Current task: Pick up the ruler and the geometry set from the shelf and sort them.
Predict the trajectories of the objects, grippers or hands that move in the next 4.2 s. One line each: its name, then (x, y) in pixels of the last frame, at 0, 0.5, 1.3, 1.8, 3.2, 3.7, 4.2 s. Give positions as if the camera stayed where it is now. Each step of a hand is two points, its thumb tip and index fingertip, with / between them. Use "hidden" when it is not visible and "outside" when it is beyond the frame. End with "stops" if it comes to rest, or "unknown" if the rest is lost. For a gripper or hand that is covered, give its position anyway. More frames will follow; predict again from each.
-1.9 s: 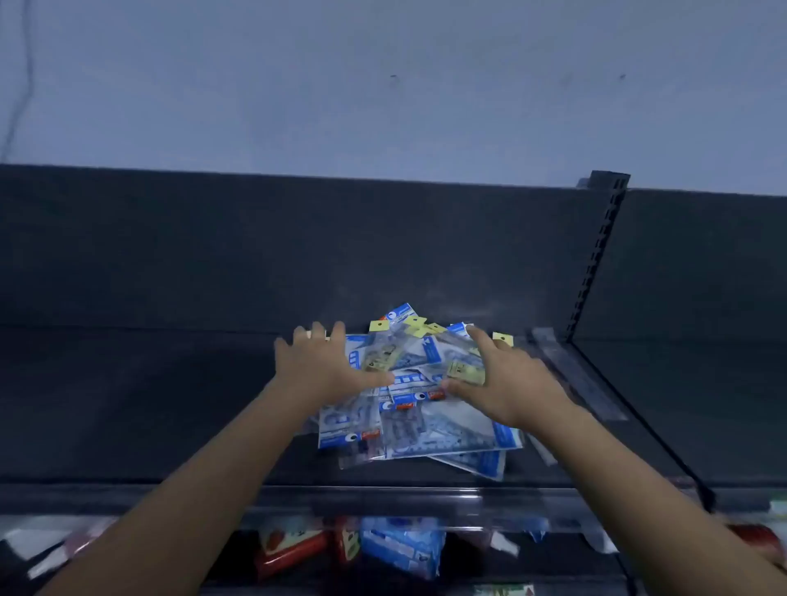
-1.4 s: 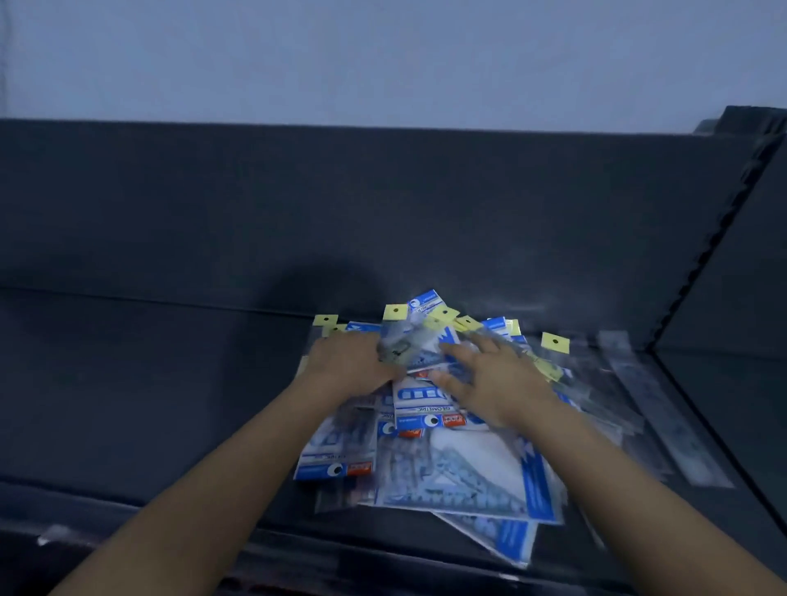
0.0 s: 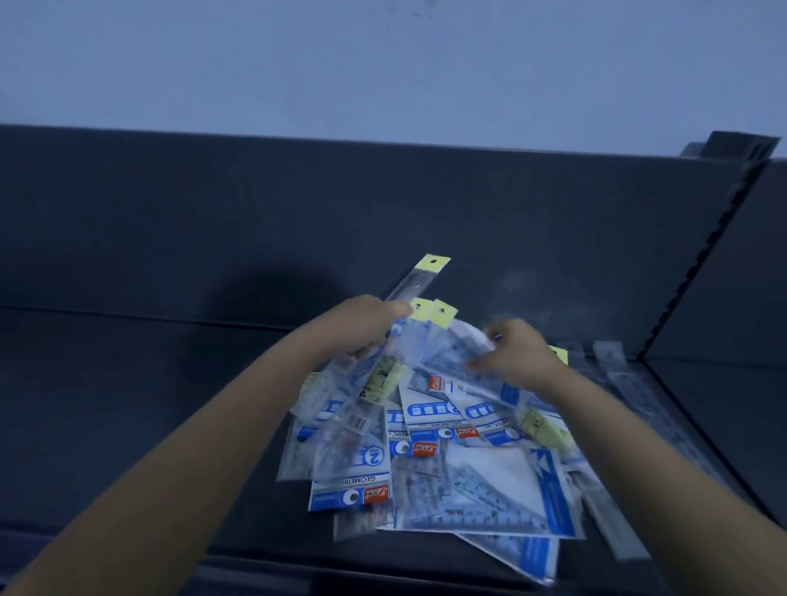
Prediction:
clear ruler in sleeve with yellow tag: (391, 307) (464, 309) outside outside outside outside outside
blue and white geometry set packet: (467, 356) (552, 386) outside outside outside outside outside
left hand: (409, 308)/(386, 335) (474, 297)/(474, 331) outside outside outside outside outside
right hand: (464, 368)/(487, 354) (573, 397)/(573, 384) outside outside outside outside outside

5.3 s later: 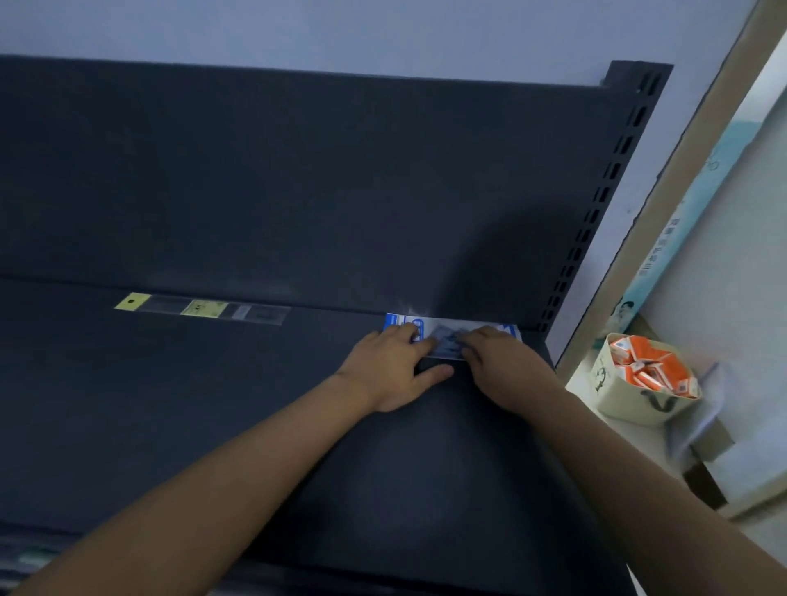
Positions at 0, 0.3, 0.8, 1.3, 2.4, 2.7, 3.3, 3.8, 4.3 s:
blue and white geometry set packet: outside outside outside outside outside outside outside outside (34, 354)
clear ruler in sleeve with yellow tag: hidden hidden hidden hidden hidden outside outside outside (62, 381)
left hand: (448, 369)/(435, 334) (378, 347)/(361, 309) outside outside outside outside outside outside (93, 339)/(101, 339)
right hand: (466, 347)/(456, 330) (384, 329)/(379, 298) outside outside outside outside outside outside (134, 382)/(112, 384)

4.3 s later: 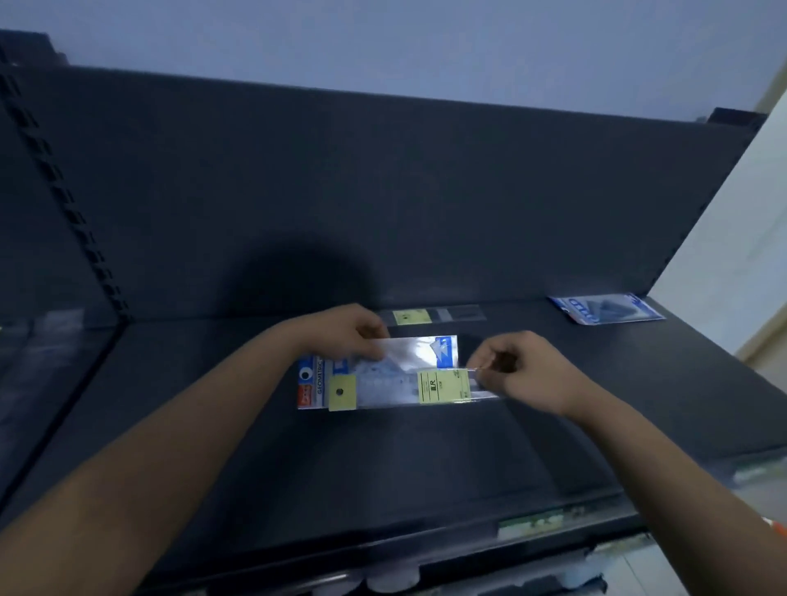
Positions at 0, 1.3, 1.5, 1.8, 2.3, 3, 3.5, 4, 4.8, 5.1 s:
blue and white geometry set packet: (378, 372) (414, 388) (426, 368) (528, 344) (618, 319) stops
clear ruler in sleeve with yellow tag: (430, 387) (412, 321) stops
left hand: (383, 354)/(387, 353) (410, 351)/(391, 334) (433, 362)/(417, 345) (518, 338)/(510, 329) (618, 311)/(595, 303) (576, 335)/(491, 305) outside outside outside outside
right hand: (480, 376)/(474, 380) (431, 391)/(440, 365) (447, 362)/(462, 353) (547, 330)/(554, 324) (640, 308)/(639, 297) (555, 335)/(525, 295) outside/(108, 463) outside outside outside

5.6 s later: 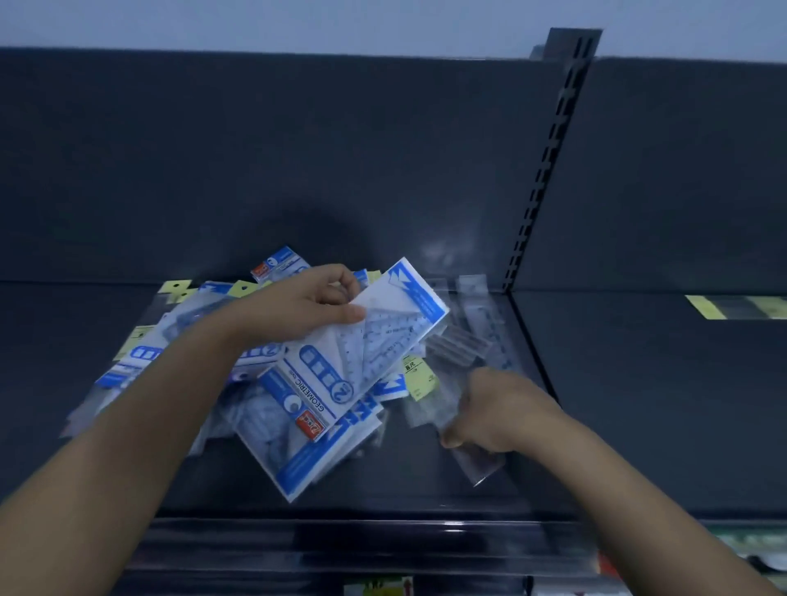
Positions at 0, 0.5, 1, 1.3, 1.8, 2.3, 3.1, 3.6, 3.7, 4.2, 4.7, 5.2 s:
blue and white geometry set packet: (360, 348) (472, 308) (705, 375) outside outside outside outside outside stops
clear ruler in sleeve with yellow tag: (437, 403) (546, 375) outside outside (780, 317) stops
left hand: (364, 311)/(354, 307) (494, 274)/(495, 281) (763, 351)/(764, 358) outside (771, 308)/(761, 294) outside outside outside outside outside (291, 505)/(168, 488) (201, 354)/(176, 321)
right hand: (441, 439)/(469, 424) (635, 373)/(613, 368) outside outside outside outside outside outside outside outside (368, 417)/(340, 367) (221, 347)/(225, 314)

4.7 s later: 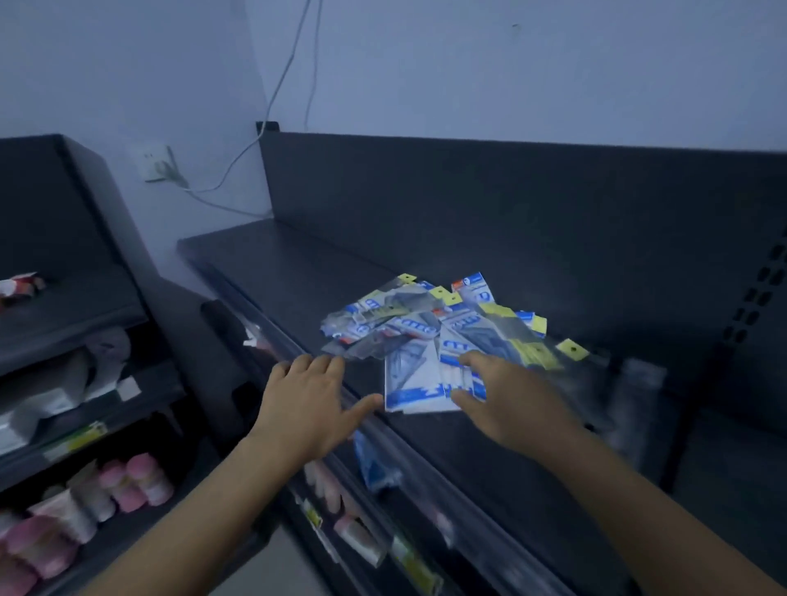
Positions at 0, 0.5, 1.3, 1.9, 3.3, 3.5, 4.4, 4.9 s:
clear ruler in sleeve with yellow tag: hidden (397, 312) (372, 308) (405, 292) outside outside outside outside
blue and white geometry set packet: hidden (474, 343) (474, 343) (466, 338) outside outside outside outside
left hand: (381, 393)/(342, 354) (396, 315)/(395, 293) (385, 308)/(386, 301) (419, 277)/(422, 277) outside outside unknown
right hand: (450, 381)/(454, 345) (405, 313)/(419, 298) (405, 321)/(438, 331) (417, 334)/(462, 319) outside outside unknown

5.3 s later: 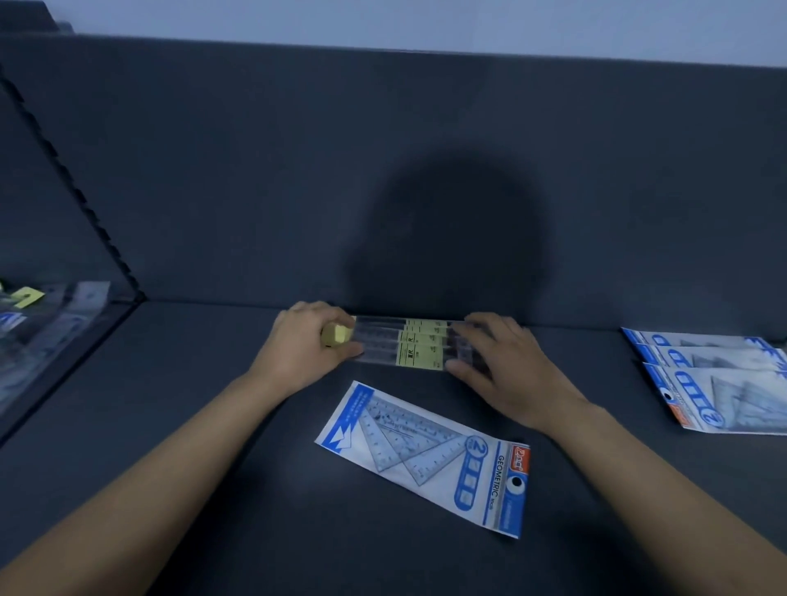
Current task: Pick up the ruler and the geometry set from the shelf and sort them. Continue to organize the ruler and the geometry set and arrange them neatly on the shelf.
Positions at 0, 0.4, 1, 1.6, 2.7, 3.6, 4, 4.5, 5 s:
blue and white geometry set packet: (424, 455) (423, 454) (643, 394) (766, 426) hidden hidden hidden hidden hidden
left hand: (362, 345)/(354, 328) (402, 404)/(403, 382) (628, 386)/(605, 370) (763, 401)/(738, 382) outside outside outside outside outside
right hand: (443, 361)/(447, 320) (436, 469)/(458, 430) (644, 431)/(629, 402) outside outside outside outside outside outside

